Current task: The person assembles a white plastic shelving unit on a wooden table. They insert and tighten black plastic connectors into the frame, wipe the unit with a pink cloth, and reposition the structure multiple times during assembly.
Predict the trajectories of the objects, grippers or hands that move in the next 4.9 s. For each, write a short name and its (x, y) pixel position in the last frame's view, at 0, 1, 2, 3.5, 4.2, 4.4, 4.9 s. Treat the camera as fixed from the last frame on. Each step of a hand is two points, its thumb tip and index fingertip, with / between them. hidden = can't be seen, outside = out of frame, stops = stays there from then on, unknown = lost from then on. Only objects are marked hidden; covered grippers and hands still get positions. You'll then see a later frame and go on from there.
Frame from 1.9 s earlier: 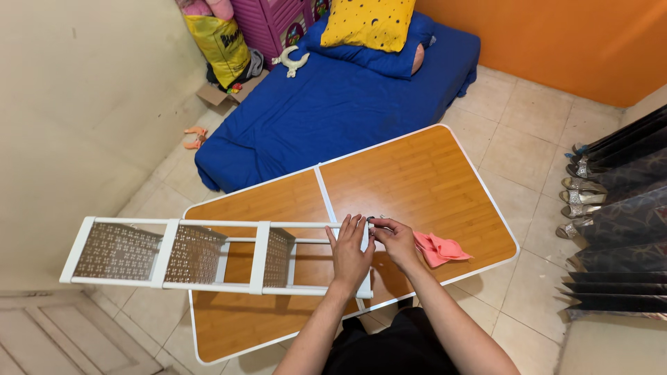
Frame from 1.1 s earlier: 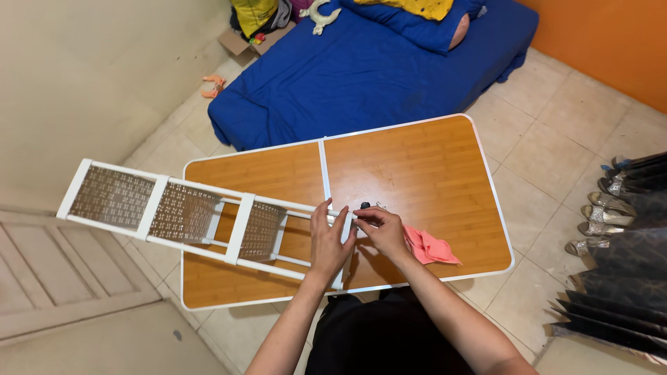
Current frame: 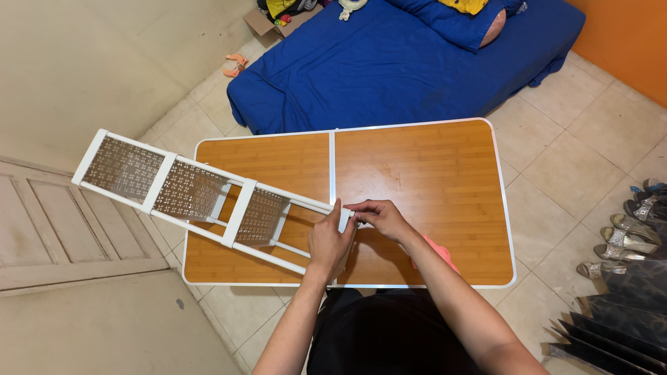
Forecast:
white plastic shelving unit: (221, 206) (215, 205) (195, 208) (191, 208) (180, 220) (162, 236) (100, 281)
pink cloth: (440, 255) (440, 255) (416, 227) (335, 243) (353, 256) (332, 256) (268, 278)
left hand: (357, 217)/(339, 198) (353, 215)/(342, 199) (289, 228)/(291, 210) (320, 284)/(315, 239) (309, 288)/(305, 255) (286, 297)/(281, 263) (166, 354)/(143, 324)
right hand: (358, 215)/(349, 209) (356, 212)/(353, 210) (415, 240)/(426, 232) (345, 267)/(335, 242) (341, 278)/(358, 252) (319, 279)/(329, 259) (257, 299)/(250, 291)

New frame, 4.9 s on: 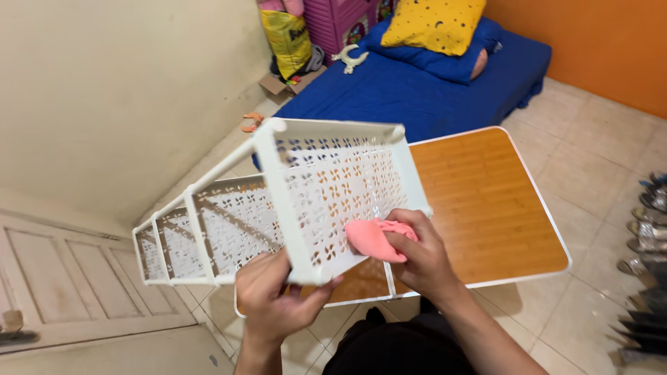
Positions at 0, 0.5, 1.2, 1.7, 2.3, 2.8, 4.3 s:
white plastic shelving unit: (281, 208) (287, 177) (336, 173) (339, 193) (360, 187) (390, 188) (349, 212)
pink cloth: (377, 239) (350, 254) (299, 279) (387, 193) (402, 243) (425, 271) (322, 308)
left hand: (341, 272)/(317, 247) (272, 309)/(253, 278) (308, 305)/(311, 252) (326, 302)/(313, 252) (358, 255)/(339, 239) (400, 264)/(375, 241) (295, 324)/(316, 242)
right hand: (378, 251)/(380, 235) (370, 228)/(365, 214) (355, 272)/(324, 232) (408, 193)/(396, 169) (407, 238)/(396, 222) (411, 259)/(396, 250) (333, 315)/(322, 306)

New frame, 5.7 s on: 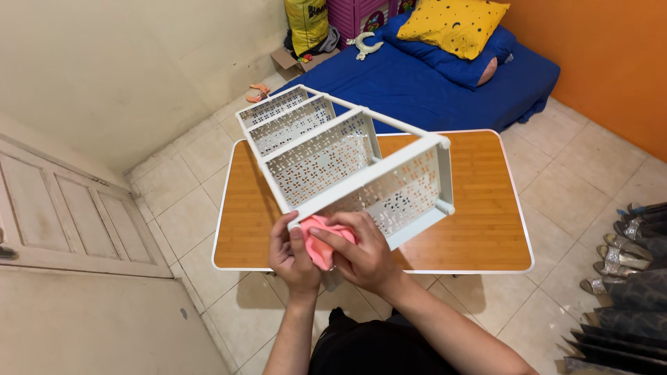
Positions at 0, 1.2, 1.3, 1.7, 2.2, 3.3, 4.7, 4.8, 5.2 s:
white plastic shelving unit: (333, 167) (315, 169) (315, 169) (329, 162) (343, 163) (328, 197) stops
pink cloth: (324, 240) (416, 243) (414, 238) (416, 209) stops
left hand: (295, 229)/(295, 214) (260, 213)/(252, 202) (266, 213)/(256, 202) (315, 214)/(303, 204) (301, 187)/(304, 181) (352, 236)/(345, 235) (375, 212)/(369, 221) (375, 198)/(373, 195) (378, 204)/(376, 177)
right hand: (328, 246)/(316, 230) (420, 243)/(424, 238) (419, 236)/(426, 230) (425, 203)/(404, 196) (446, 183)/(432, 179) (454, 210)/(449, 209) (436, 189)/(447, 168) (418, 192)/(419, 174) (392, 212)/(396, 205)

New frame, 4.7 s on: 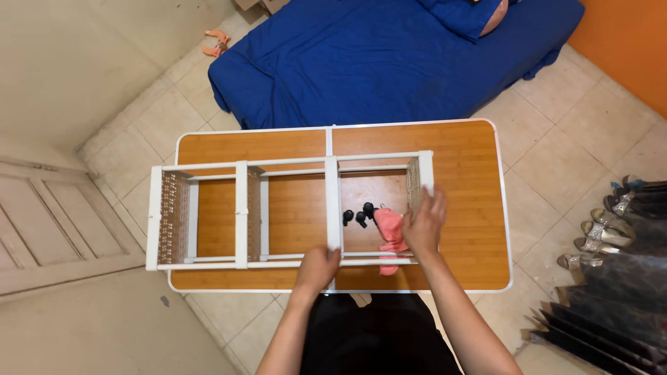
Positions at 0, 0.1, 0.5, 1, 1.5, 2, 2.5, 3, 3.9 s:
small white plastic hook: hidden hidden hidden (387, 199) (374, 208) (340, 204) (336, 201) (337, 202) (326, 205)
left hand: (340, 246)/(335, 251) (340, 233)/(338, 226) (346, 231)/(343, 198) (346, 224)/(337, 190) (347, 232)/(339, 200) (318, 237)/(319, 205) (317, 229)/(325, 202) (322, 229)/(325, 203) (315, 226)/(324, 220)
right hand: (413, 214)/(425, 191) (393, 213)/(394, 193) (369, 217)/(373, 207) (379, 212)/(380, 206) (378, 210)/(375, 203) (343, 204)/(345, 196) (337, 206)/(341, 198) (341, 206)/(341, 199) (328, 210)/(328, 203)

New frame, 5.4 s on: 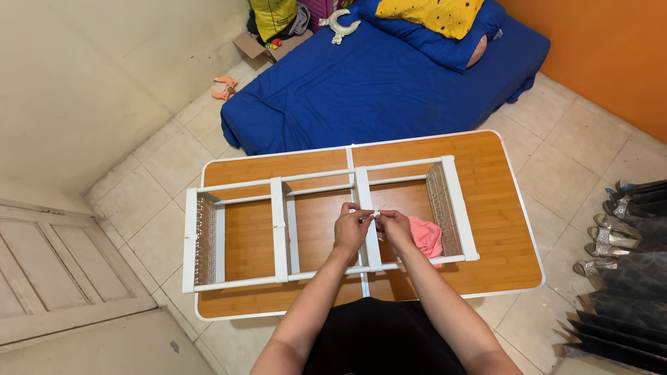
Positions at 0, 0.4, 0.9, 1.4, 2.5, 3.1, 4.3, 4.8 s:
left hand: (370, 217)/(371, 212) (369, 216)/(370, 212) (370, 218)/(371, 213) (369, 219)/(369, 217) (370, 221)/(370, 218) (370, 219)/(369, 218) (368, 221)/(367, 220) (370, 228)/(360, 203)
right hand: (379, 215)/(379, 213) (377, 214)/(374, 215) (377, 214)/(375, 216) (377, 217)/(376, 219) (377, 217)/(374, 219) (377, 223)/(376, 216) (380, 223)/(374, 216) (374, 231)/(381, 216)

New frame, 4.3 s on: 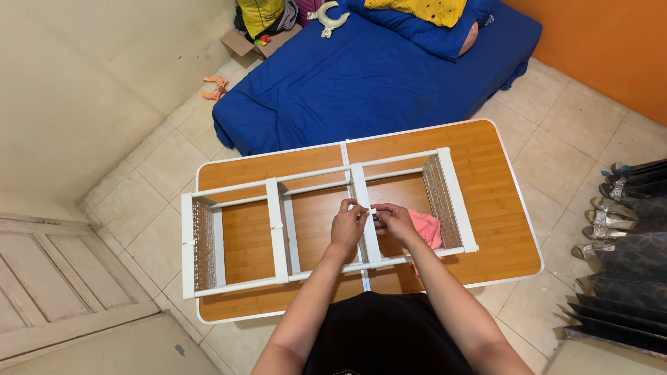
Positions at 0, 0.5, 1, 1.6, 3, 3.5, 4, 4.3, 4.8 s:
left hand: (367, 214)/(365, 213) (368, 221)/(357, 197) (372, 236)/(363, 202) (376, 219)/(374, 197) (375, 218)/(374, 202) (375, 219)/(359, 197) stops
right hand: (378, 215)/(373, 209) (372, 224)/(379, 209) (375, 238)/(377, 209) (371, 235)/(376, 207) (371, 232)/(374, 208) (371, 235)/(374, 204) (372, 235)/(373, 208) (372, 236)/(372, 211) (378, 228)/(375, 214)

